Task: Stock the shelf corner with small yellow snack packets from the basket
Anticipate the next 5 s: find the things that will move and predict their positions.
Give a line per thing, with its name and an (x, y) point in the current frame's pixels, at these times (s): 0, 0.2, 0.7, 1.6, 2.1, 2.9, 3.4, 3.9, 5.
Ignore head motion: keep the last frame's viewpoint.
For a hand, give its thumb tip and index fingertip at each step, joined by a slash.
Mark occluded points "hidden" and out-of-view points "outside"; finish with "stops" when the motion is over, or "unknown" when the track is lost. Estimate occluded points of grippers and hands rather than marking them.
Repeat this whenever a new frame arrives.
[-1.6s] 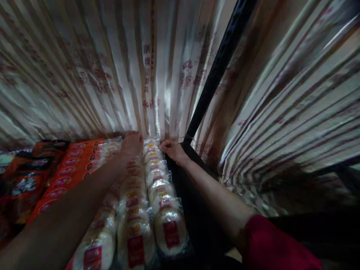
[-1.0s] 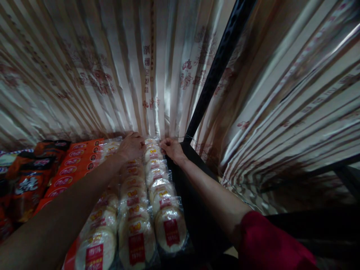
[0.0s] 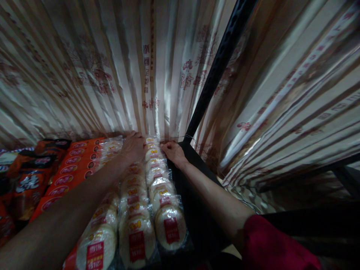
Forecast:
left hand: (147, 145)/(145, 148) (147, 146)/(145, 148) (144, 144)/(143, 147) (144, 152)/(144, 156) (144, 151)/(144, 154) (143, 151)/(143, 155) (146, 154)/(145, 159) (145, 158)/(144, 161) (145, 158)/(144, 163)
right hand: (161, 145)/(163, 152) (161, 145)/(162, 152) (160, 143)/(162, 149) (158, 153)/(163, 156) (161, 149)/(163, 153) (160, 160)/(163, 163) (161, 158)/(162, 160) (161, 155)/(162, 159) (164, 171)/(165, 172)

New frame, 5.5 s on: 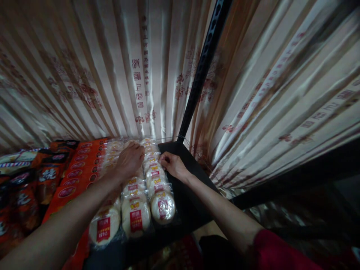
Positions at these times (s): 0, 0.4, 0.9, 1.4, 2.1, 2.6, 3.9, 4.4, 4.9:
left hand: (143, 155)/(144, 157) (145, 161)/(144, 164) (144, 161)/(144, 164) (144, 162)/(143, 165) (144, 163)/(145, 165) (151, 175)/(148, 178) (150, 172)/(148, 176) (151, 171)/(148, 176) (151, 169)/(148, 173)
right hand: (161, 161)/(162, 163) (160, 160)/(161, 163) (161, 163)/(166, 167) (160, 174)/(162, 174) (162, 176)/(162, 176) (164, 172)/(163, 174) (162, 171)/(160, 171) (162, 169)/(161, 170) (163, 167)/(163, 169)

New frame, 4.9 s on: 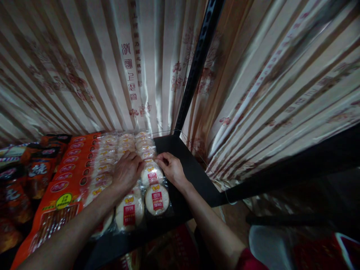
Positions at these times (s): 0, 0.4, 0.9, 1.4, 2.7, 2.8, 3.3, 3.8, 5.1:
round rice cracker packet with red label: (157, 200) (157, 200) (156, 196) (155, 189) (154, 184) (156, 190) stops
left hand: (144, 162)/(141, 166) (145, 162)/(141, 166) (144, 162)/(141, 166) (144, 165)/(142, 167) (163, 220)/(164, 197) (161, 219)/(160, 195) (154, 218)/(156, 195) (156, 216)/(155, 194) (148, 213)/(146, 191)
right hand: (156, 160)/(156, 162) (160, 169)/(166, 174) (160, 177)/(166, 180) (159, 171)/(163, 175) (163, 157)/(162, 155) (166, 153)/(163, 146) (156, 161)/(151, 153) (153, 162)/(151, 155) (140, 174)/(140, 162)

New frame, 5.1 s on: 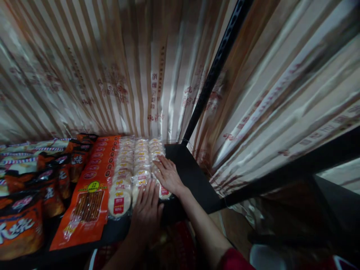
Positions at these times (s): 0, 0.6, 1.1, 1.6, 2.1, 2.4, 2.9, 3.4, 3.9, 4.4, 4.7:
right hand: (155, 172)/(154, 163) (154, 175)/(153, 163) (154, 175)/(153, 163) (147, 160)/(151, 151) (147, 160)/(150, 150) (138, 166)/(139, 156) (146, 157)/(149, 148) (143, 157)/(146, 147) (126, 160)/(130, 151) (116, 167)/(118, 155) (144, 158)/(143, 148)

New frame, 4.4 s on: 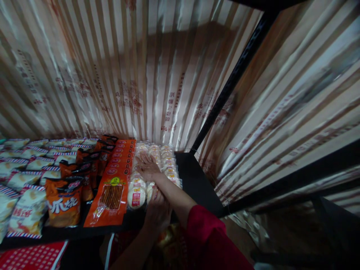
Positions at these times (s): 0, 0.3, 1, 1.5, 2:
left hand: (170, 204)/(171, 193) (171, 203)/(171, 189) (157, 222)/(160, 206) (144, 218)/(142, 200) (146, 223)/(144, 205)
right hand: (136, 167)/(137, 157) (159, 162)/(158, 153) (181, 210)/(181, 194) (176, 211)/(175, 195) (175, 212)/(175, 195)

